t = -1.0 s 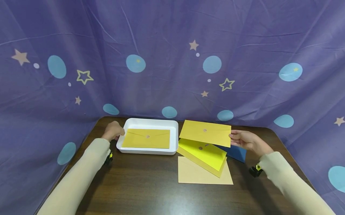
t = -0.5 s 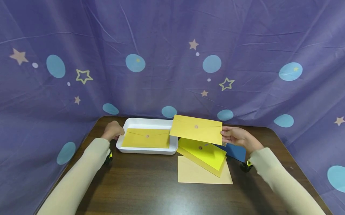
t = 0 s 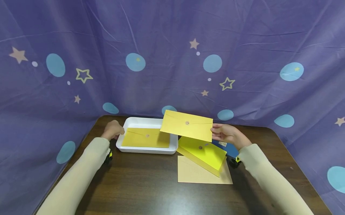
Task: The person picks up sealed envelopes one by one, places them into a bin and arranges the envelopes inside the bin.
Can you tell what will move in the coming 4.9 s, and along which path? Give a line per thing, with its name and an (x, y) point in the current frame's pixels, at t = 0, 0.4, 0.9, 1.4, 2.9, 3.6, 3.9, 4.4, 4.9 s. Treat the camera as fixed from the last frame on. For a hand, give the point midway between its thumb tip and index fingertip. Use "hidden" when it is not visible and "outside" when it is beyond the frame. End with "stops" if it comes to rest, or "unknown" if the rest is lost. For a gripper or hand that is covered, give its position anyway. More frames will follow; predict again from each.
golden yellow envelope: (187, 125) (179, 130) (174, 133) (168, 134) (153, 135) (150, 136) (148, 136) stops
right hand: (205, 128) (197, 127) (191, 127) (184, 128) (170, 131) (167, 134) (166, 133) (166, 133) (166, 135)

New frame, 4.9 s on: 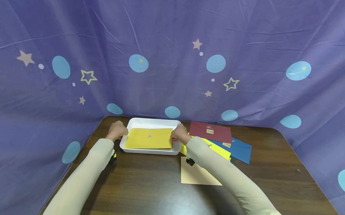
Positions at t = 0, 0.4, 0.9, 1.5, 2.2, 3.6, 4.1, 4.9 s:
right hand: (169, 136) (170, 136) (170, 137) (170, 137) (174, 131) (213, 145) (219, 153) (220, 157)

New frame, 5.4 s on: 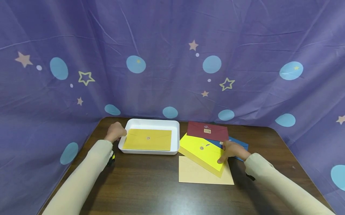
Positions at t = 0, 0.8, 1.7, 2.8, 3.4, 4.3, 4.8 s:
bright lemon yellow envelope: (203, 151) (204, 149) (206, 150) (207, 149) (207, 150) (208, 155) (210, 153)
right hand: (217, 156) (217, 154) (220, 154) (223, 154) (223, 154) (226, 155) (229, 152)

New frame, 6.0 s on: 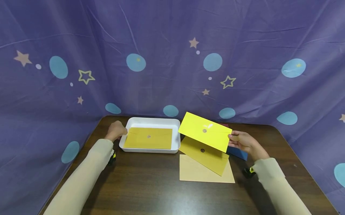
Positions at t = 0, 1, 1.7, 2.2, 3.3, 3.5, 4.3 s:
bright lemon yellow envelope: (205, 131) (190, 133) (182, 135) (179, 134) (165, 135) (163, 135) (156, 136)
right hand: (224, 136) (209, 130) (198, 128) (194, 126) (181, 132) (179, 132) (172, 135)

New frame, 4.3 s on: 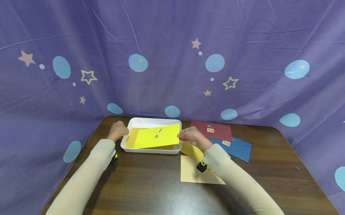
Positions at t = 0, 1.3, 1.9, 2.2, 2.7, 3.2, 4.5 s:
bright lemon yellow envelope: (157, 137) (151, 137) (150, 137) (149, 138) stops

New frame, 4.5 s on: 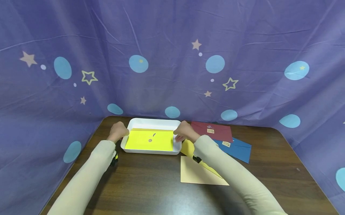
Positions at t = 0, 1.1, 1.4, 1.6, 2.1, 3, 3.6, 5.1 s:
right hand: (172, 134) (209, 124) (217, 125) (222, 123) (225, 130) (229, 130) (228, 131) (224, 132)

